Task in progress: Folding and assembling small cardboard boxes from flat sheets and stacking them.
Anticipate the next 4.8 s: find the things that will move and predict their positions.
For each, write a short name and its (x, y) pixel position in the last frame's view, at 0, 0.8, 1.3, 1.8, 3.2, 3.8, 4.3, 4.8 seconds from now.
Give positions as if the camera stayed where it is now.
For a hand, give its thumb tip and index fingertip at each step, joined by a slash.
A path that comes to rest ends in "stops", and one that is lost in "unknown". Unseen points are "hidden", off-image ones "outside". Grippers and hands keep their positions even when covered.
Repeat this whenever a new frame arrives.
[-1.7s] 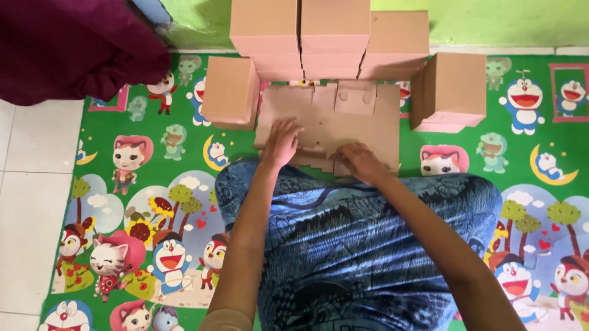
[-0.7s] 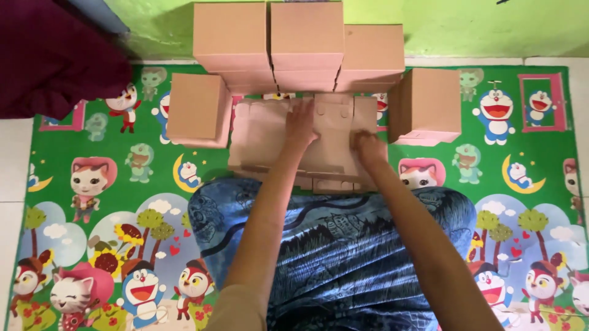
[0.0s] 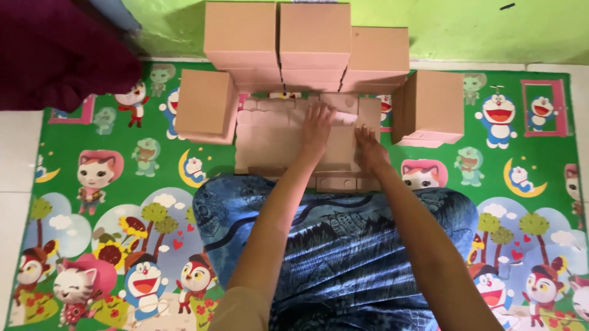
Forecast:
brown cardboard box blank: (308, 137) (306, 140) (310, 136) (310, 143) (306, 148) (308, 149) (306, 157) (306, 160)
left hand: (329, 114)/(332, 111) (314, 150)/(314, 136) (316, 151)/(320, 143) (305, 152)/(294, 112) (306, 142)/(289, 128) (302, 152)/(299, 134) (269, 139)/(261, 117) (269, 136)/(256, 121)
right hand: (362, 160)/(356, 125) (345, 156)/(348, 127) (340, 155)/(329, 125) (337, 161)/(327, 135) (330, 161)/(324, 138) (303, 157)/(303, 133) (306, 166)/(300, 135) (306, 168)/(300, 139)

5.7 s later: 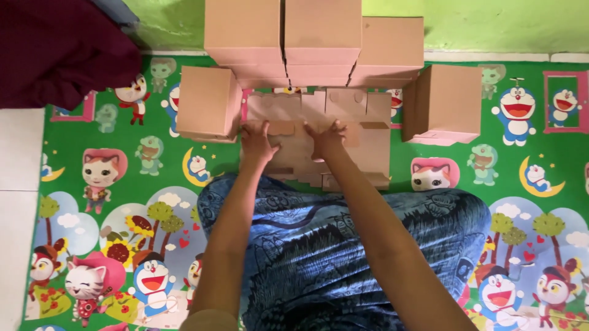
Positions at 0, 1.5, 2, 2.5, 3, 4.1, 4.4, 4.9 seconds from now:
brown cardboard box blank: (315, 147) (385, 128) (349, 187) (348, 191) (348, 188) (356, 118) (345, 133) (341, 129)
left hand: (280, 148)/(267, 122) (370, 149)/(369, 139) (350, 221)/(348, 212) (360, 223)/(353, 212) (353, 218)/(348, 208) (326, 182)/(332, 178) (349, 202)/(351, 189) (371, 188)/(366, 186)
right hand: (314, 159)/(307, 125) (400, 172)/(404, 185) (356, 221)/(364, 222) (367, 217)/(373, 214) (367, 222)/(372, 219) (420, 171)/(417, 168) (371, 173)/(380, 170) (376, 165)/(381, 165)

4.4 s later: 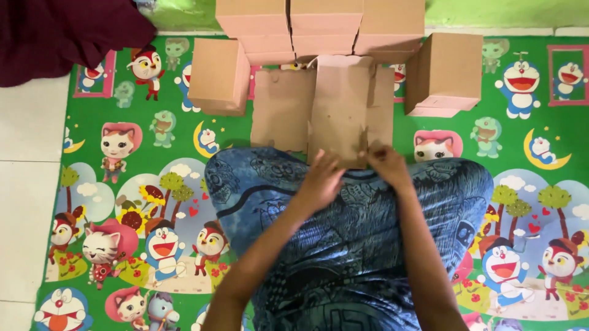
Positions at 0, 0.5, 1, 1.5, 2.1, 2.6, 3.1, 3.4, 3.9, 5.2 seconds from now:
brown cardboard box blank: (341, 114) (338, 112) (329, 111) (328, 111) (330, 110) (327, 109) (327, 109) (328, 110) (331, 113) (325, 113)
left hand: (344, 180)/(346, 167) (366, 167)/(362, 166) (347, 158)/(344, 167) (357, 159)/(355, 148) (361, 162)/(356, 148) (358, 163)/(351, 153) (360, 155)/(356, 152) (350, 154)/(354, 150) (305, 160)/(293, 156) (346, 132)/(352, 126)
right hand: (368, 154)/(378, 153) (374, 149)/(379, 149) (375, 147)/(379, 148) (363, 153)/(365, 151) (363, 153)/(365, 153) (358, 158)/(361, 156) (357, 157)/(359, 157) (356, 159)/(355, 155) (352, 158)/(362, 146) (353, 132)/(352, 132)

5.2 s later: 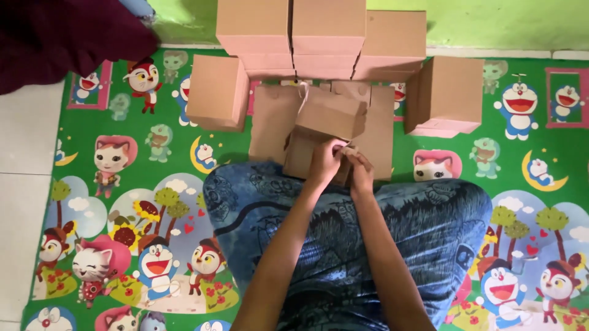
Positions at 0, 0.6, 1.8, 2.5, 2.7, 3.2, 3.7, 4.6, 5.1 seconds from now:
brown cardboard box blank: (322, 131) (312, 133) (320, 134) (343, 124) (335, 129) (323, 141) (327, 140) (317, 136) (319, 137)
left hand: (342, 151)/(348, 145) (331, 149)/(334, 143) (345, 182)/(343, 177) (329, 157)/(335, 148) (331, 163)/(330, 163) (332, 178)/(331, 176) (335, 174)/(335, 173) (332, 163)/(336, 159) (335, 166)/(345, 159)
right hand: (349, 150)/(348, 150) (343, 150)/(342, 153) (346, 148)/(354, 146) (340, 169)/(340, 167) (340, 171)/(340, 171) (344, 172)/(354, 170) (370, 166)/(371, 166) (341, 166)/(342, 166) (340, 165)/(340, 164)

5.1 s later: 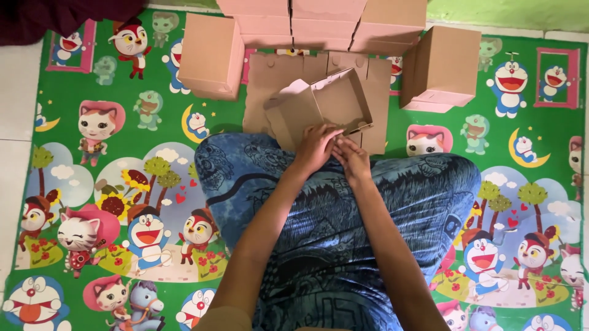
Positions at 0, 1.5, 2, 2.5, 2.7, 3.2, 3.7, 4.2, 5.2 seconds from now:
brown cardboard box blank: (318, 110) (318, 110) (316, 109) (315, 113) (316, 117) (328, 114) (316, 143) stops
left hand: (334, 140)/(345, 133) (296, 115)/(297, 102) (284, 141)/(281, 130) (284, 125)/(284, 120) (287, 129)/(288, 122) (289, 129)/(283, 134) (348, 172)/(338, 169) (340, 169)/(336, 168) (348, 173)/(340, 166)
right hand: (339, 140)/(339, 139) (359, 125)/(366, 122) (342, 141)/(348, 141) (341, 126)/(347, 122) (335, 112)/(354, 106) (381, 108)/(385, 100) (355, 160)/(354, 159) (346, 163)/(347, 162) (342, 166)/(344, 165)

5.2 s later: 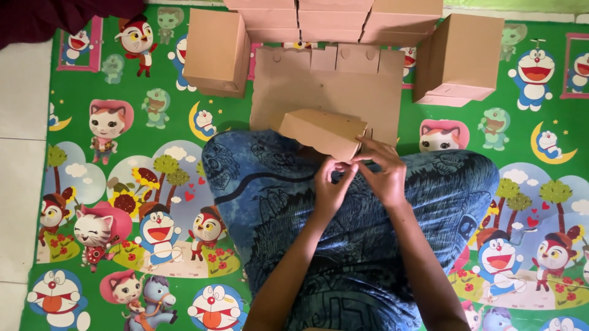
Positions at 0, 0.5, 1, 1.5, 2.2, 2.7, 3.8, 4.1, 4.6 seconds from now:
brown cardboard box blank: (324, 136) (322, 135) (319, 134) (321, 82) (325, 128) (330, 126) (335, 126) (341, 121) (354, 122)
left hand: (359, 168)/(350, 160) (352, 159)/(349, 154) (316, 146)/(297, 109) (304, 127)/(291, 113) (334, 184)/(335, 183) (329, 178)/(331, 160) (332, 179)/(339, 175) (342, 179)/(348, 170) (343, 178)/(352, 167)
right hand: (352, 160)/(354, 159) (351, 161)/(362, 166) (346, 151)/(363, 157) (335, 159)/(341, 150) (342, 181)/(340, 178) (332, 179)/(334, 175) (335, 181)/(333, 178) (343, 178)/(339, 173) (343, 176)/(344, 170)

